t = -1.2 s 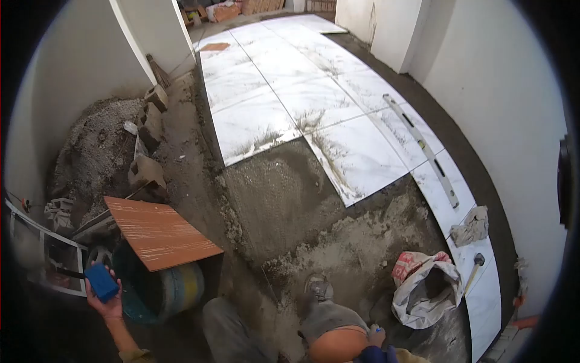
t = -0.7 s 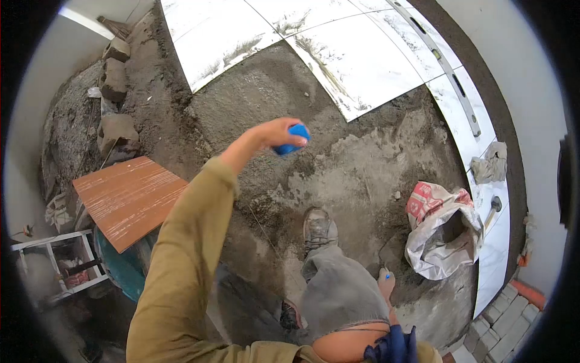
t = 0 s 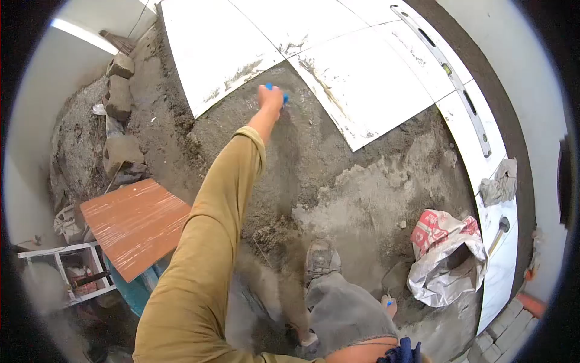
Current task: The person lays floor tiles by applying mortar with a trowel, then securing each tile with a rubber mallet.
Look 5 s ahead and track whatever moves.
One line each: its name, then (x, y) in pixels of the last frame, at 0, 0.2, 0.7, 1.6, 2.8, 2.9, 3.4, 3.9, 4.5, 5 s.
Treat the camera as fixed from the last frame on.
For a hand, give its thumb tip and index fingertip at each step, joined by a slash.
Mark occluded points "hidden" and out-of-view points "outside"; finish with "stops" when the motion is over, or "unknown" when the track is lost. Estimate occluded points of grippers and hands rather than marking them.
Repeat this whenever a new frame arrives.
blue sponge: (276, 94) (291, 91) (249, 91) (269, 217) (288, 48) (280, 54) (211, 97) (200, 46) (294, 45) (316, 71)
left hand: (287, 91)/(281, 92) (298, 86)/(287, 84) (245, 81)/(238, 79) (277, 202)/(271, 191) (275, 42)/(284, 41) (269, 48)/(276, 48) (199, 93)/(208, 95) (191, 42)/(201, 38) (289, 47)/(287, 37) (313, 72)/(312, 62)
right hand: (386, 295)/(386, 301) (383, 297)/(385, 303) (386, 300)/(390, 304) (384, 309)/(389, 310) (385, 306)/(392, 304) (384, 304)/(391, 302) (381, 308)/(392, 307) (378, 307)/(388, 301) (380, 302)/(387, 301) (380, 302)/(387, 300)

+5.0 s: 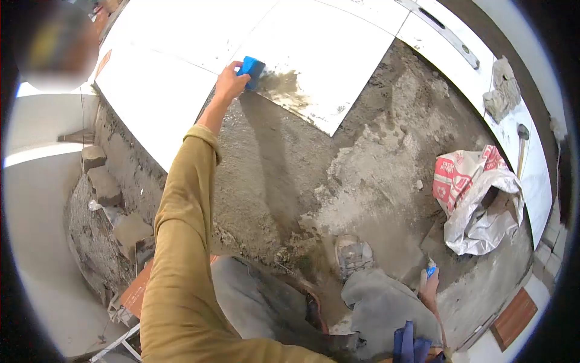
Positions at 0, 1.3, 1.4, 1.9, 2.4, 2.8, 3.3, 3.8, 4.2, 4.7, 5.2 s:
blue sponge: (251, 73) (344, 166) (365, 194) (187, 192) (138, 275) outside hidden hidden hidden hidden hidden
large floor tile with terracotta back: (138, 294) (138, 294) (138, 294) (138, 294) (138, 294) (138, 294) (138, 294) (138, 294) (138, 294) (138, 294) (166, 308)
left hand: (247, 76)/(243, 66) (327, 154)/(329, 160) (343, 183)/(344, 188) (184, 205)/(191, 198) (147, 287)/(145, 276) outside (208, 306)/(195, 303) (163, 349)/(166, 343) (169, 349)/(164, 343) (164, 342)/(155, 337) (162, 341)/(161, 330)
right hand: (425, 271)/(432, 265) (423, 274)/(431, 268) (423, 272)/(433, 265) (391, 191)/(365, 159) (22, 188)/(19, 163) (177, 117)/(163, 104) (268, 150)/(270, 135) (280, 178)/(279, 168) (270, 185)/(270, 177) (234, 232)/(223, 218) (37, 230)/(29, 203)

